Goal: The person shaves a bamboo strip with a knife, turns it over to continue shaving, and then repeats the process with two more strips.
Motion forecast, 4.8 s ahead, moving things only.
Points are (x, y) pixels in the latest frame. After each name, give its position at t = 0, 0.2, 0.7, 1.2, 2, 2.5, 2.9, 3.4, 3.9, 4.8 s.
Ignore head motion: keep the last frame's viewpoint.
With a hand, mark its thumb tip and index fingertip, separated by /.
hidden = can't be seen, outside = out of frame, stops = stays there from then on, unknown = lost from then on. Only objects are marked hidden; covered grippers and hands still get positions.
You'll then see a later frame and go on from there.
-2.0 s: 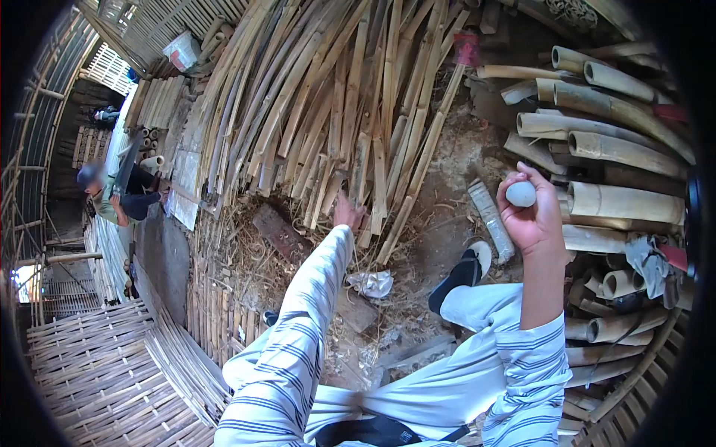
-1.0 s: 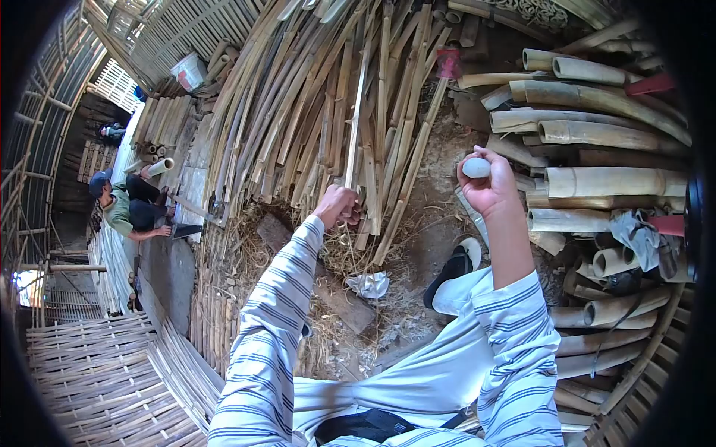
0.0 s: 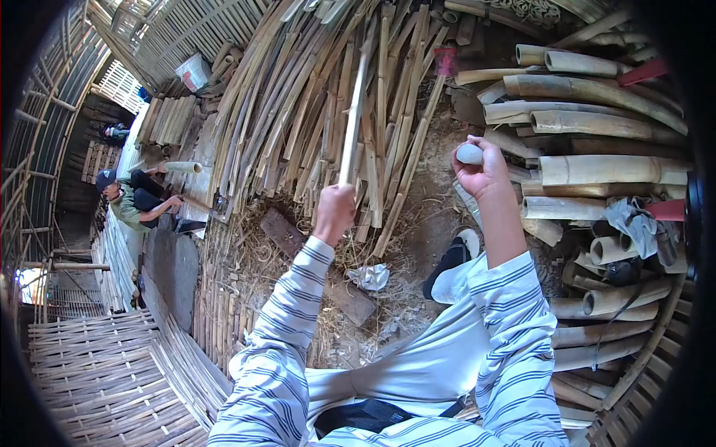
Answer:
knife with pale handle: (469, 153) (471, 155) (475, 157) (452, 157) (442, 163) (391, 161) (304, 264) (232, 308) (220, 311) (232, 313)
long split bamboo strip: (354, 116) (346, 123) (241, 187) (208, 355) (158, 347) (152, 329) (149, 332) (164, 334) (166, 340) (162, 349)
left hand: (352, 195)/(351, 199) (329, 212)/(328, 217) (172, 299)/(174, 290) (97, 428)/(90, 405) (63, 396)/(59, 376) unknown
right hand: (471, 135)/(471, 138) (473, 136)/(473, 139) (472, 138)/(471, 141) (446, 142)/(443, 146) (436, 150)/(435, 153) (379, 207)/(388, 202) (320, 284)/(339, 297) (258, 330)/(275, 326) (241, 335)/(254, 328) (251, 336)/(266, 335)

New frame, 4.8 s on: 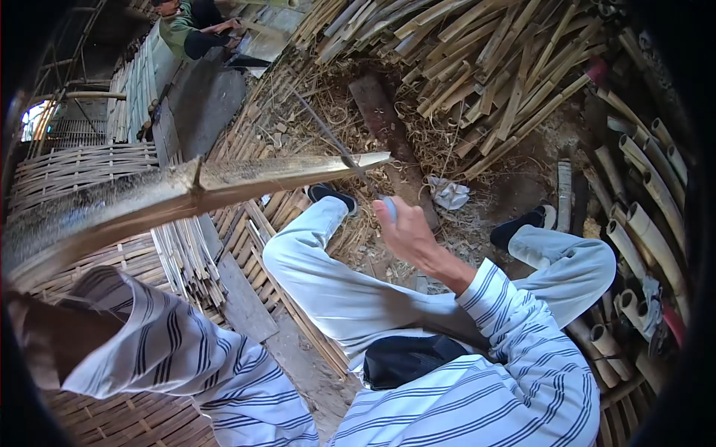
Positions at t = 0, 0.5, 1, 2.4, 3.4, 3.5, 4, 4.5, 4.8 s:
knife with pale handle: (351, 163) (345, 178) (361, 185) (392, 174) (411, 128) (393, 152) (355, 142) (342, 143) (385, 157)
long split bamboo strip: (207, 186) (222, 184) (225, 188) (230, 191) (220, 126) (221, 130) (223, 155) (215, 165) (213, 165)
right hand: (374, 205)/(384, 210) (373, 222)/(381, 226) (389, 227)/(395, 235) (399, 197)/(401, 214) (425, 170)/(421, 191) (399, 171)/(398, 187) (374, 177)/(377, 188) (373, 174)/(380, 178) (391, 181)/(393, 188)

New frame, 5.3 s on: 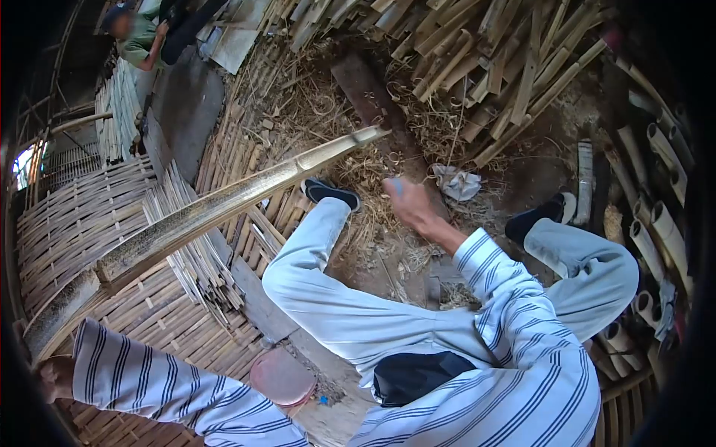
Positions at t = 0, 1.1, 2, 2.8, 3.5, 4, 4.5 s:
knife with pale handle: (380, 159) (350, 162) (388, 140) (388, 138) (273, 231) (319, 188) (394, 149)
long split bamboo strip: (179, 227) (169, 221) (169, 229) (198, 272) (202, 275) (207, 276) (201, 261)
right hand: (386, 188)/(393, 192) (359, 191)/(364, 195) (398, 164)/(401, 172) (397, 173)/(407, 189) (328, 279)/(347, 266) (362, 225)/(373, 227) (401, 174)/(406, 185)

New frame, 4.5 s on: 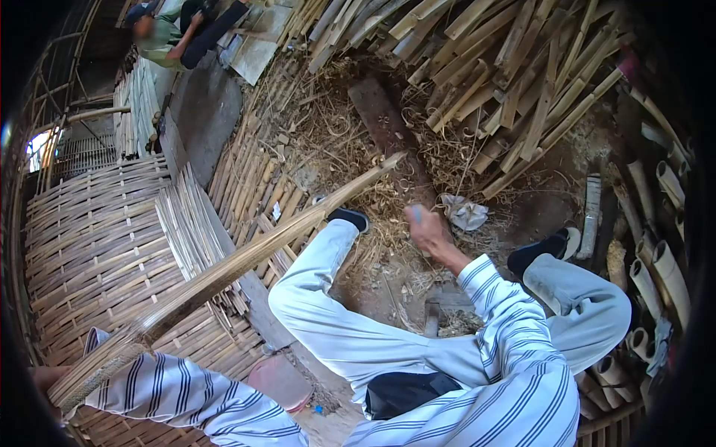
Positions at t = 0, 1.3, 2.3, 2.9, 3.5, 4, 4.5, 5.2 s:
knife with pale handle: (403, 181) (395, 174) (399, 185) (451, 181) (491, 198) (536, 166) (532, 179) (524, 202)
long split bamboo strip: (213, 279) (192, 250) (169, 267) (146, 318) (138, 416) hidden hidden outside
right hand: (408, 207)/(413, 217) (401, 195)/(407, 204) (403, 206)/(409, 214) (462, 251)/(476, 239) (468, 298)/(494, 252) (442, 288)/(495, 232) unknown

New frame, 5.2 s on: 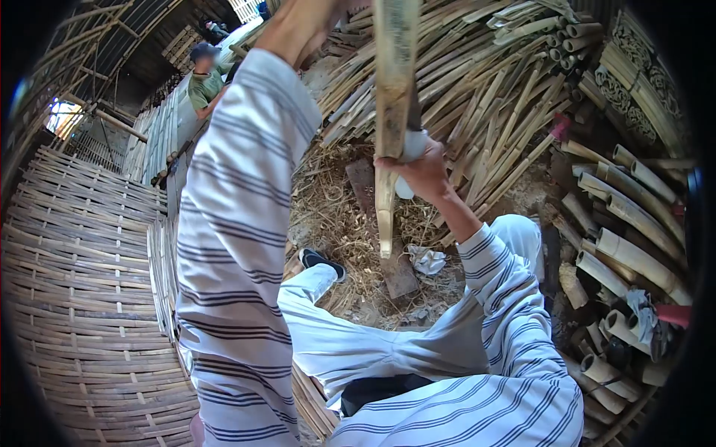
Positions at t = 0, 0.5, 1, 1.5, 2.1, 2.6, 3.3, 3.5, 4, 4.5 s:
knife with pale handle: (415, 121) (412, 120) (409, 148) (361, 195) (327, 211) (386, 219) (418, 97) (511, 54) (512, 128) (421, 196)
long split bamboo strip: (394, 89) (266, 112) (263, 122) (275, 126) (256, 172) (234, 184) (398, 60) (476, 70) (434, 136) (312, 220)
left hand: outside (186, 17)/(197, 24) (192, 30)/(201, 48) (193, 34)/(204, 49) (131, 114)/(138, 131) (119, 134)/(123, 156) outside (483, 106)/(477, 78) (351, 228)/(353, 218) (175, 282)/(191, 275)
right hand: (378, 164)/(390, 143) (406, 157)/(412, 166) (423, 176)/(420, 203) (367, 222)/(375, 246) (348, 234)/(352, 250) (386, 235)/(392, 248) (380, 126)/(401, 121) (439, 102)/(456, 108) (480, 100)/(482, 107) (403, 174)/(394, 177)

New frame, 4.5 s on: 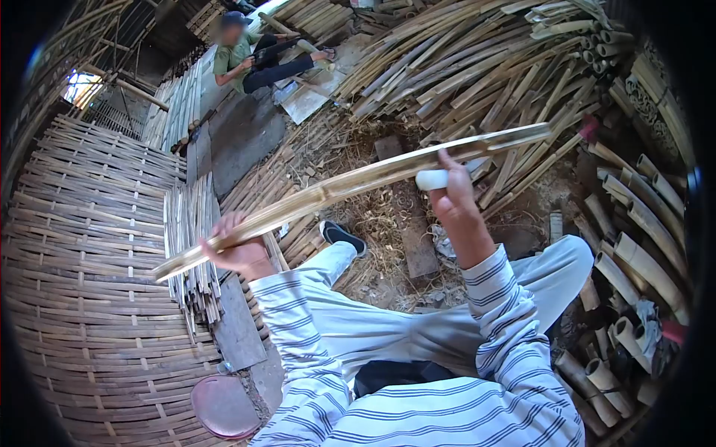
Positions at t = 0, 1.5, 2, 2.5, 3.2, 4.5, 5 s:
knife with pale handle: (461, 171) (441, 185) (370, 181) (387, 196) (374, 198) (374, 206) (383, 206)
long split bamboo strip: (352, 182) (326, 141) (332, 143) (330, 150) (321, 159) (309, 160) (327, 153)
left hand: (198, 240)/(215, 233) (271, 104)/(279, 122) (285, 107)/(287, 127) (287, 122)/(284, 134) (274, 135)/(268, 144) (268, 143)/(262, 150) (284, 129)/(277, 137)
right hand: (445, 148)/(435, 149) (446, 209)/(444, 231) (394, 211)/(398, 227) (395, 218)/(398, 233) (393, 221)/(396, 239) (394, 230)/(397, 249) (399, 227)/(400, 248)

